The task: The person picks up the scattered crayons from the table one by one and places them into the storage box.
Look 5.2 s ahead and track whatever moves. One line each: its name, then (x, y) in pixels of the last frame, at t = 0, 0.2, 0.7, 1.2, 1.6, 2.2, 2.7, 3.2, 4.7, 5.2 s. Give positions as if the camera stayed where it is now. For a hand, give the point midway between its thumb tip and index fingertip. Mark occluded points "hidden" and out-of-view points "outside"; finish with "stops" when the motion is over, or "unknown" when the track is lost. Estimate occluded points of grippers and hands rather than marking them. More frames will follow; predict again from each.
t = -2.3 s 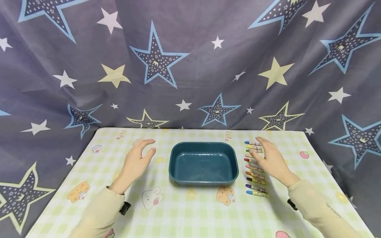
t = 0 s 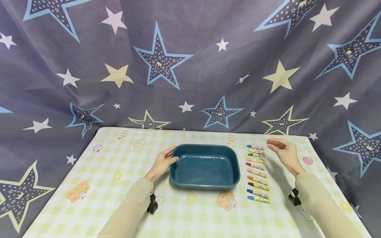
blue crayon: (255, 147) (255, 147) (255, 147) (255, 147) (254, 147) (257, 140) (252, 136) (235, 135) (202, 153) (201, 157)
right hand: (261, 142) (262, 141) (255, 144) (252, 146) (252, 147) (255, 140) (252, 136) (234, 135) (201, 152) (200, 156)

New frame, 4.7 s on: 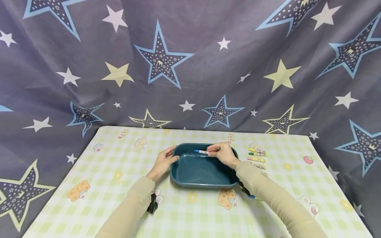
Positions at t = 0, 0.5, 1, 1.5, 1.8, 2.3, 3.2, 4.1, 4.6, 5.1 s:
right hand: (202, 151) (201, 155) (201, 156) (205, 150) (217, 142) (249, 141) (255, 148) stops

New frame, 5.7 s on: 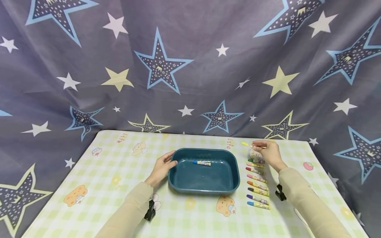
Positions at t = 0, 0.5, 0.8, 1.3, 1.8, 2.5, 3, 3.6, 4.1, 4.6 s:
yellow crayon: (249, 145) (230, 146) (218, 152) (204, 159) (202, 161) (201, 166) stops
right hand: (247, 144) (228, 145) (216, 150) (202, 158) (200, 160) (199, 164) (198, 165) (198, 159) (223, 144) (253, 147)

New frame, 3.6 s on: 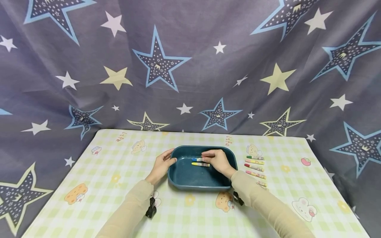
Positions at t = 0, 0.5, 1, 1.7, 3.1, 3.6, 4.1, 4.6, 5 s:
green crayon: (255, 157) (255, 157) (255, 157) (254, 158) (252, 145) (235, 143) (216, 151) (204, 157) (204, 160)
right hand: (197, 157) (222, 141) (251, 145) (253, 155) (252, 144) (235, 143) (216, 149) (205, 155) (202, 159)

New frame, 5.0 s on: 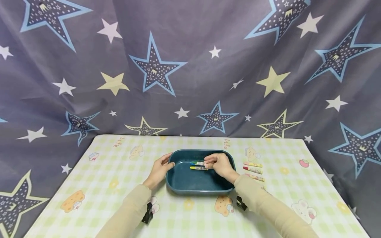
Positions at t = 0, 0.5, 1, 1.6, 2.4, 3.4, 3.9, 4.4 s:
peach crayon: (253, 164) (253, 164) (253, 164) (253, 164) (253, 164) (252, 161) (253, 150) (232, 145)
right hand: (200, 162) (198, 167) (197, 163) (202, 155) (247, 155) (249, 159) (250, 148) (228, 145)

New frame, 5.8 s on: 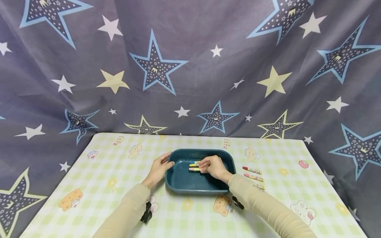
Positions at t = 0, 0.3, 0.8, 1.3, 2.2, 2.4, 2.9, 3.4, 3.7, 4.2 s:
right hand: (195, 167) (195, 168) (195, 169) (196, 168) (216, 150) (231, 149) (246, 161) (247, 168) (246, 169) (247, 165)

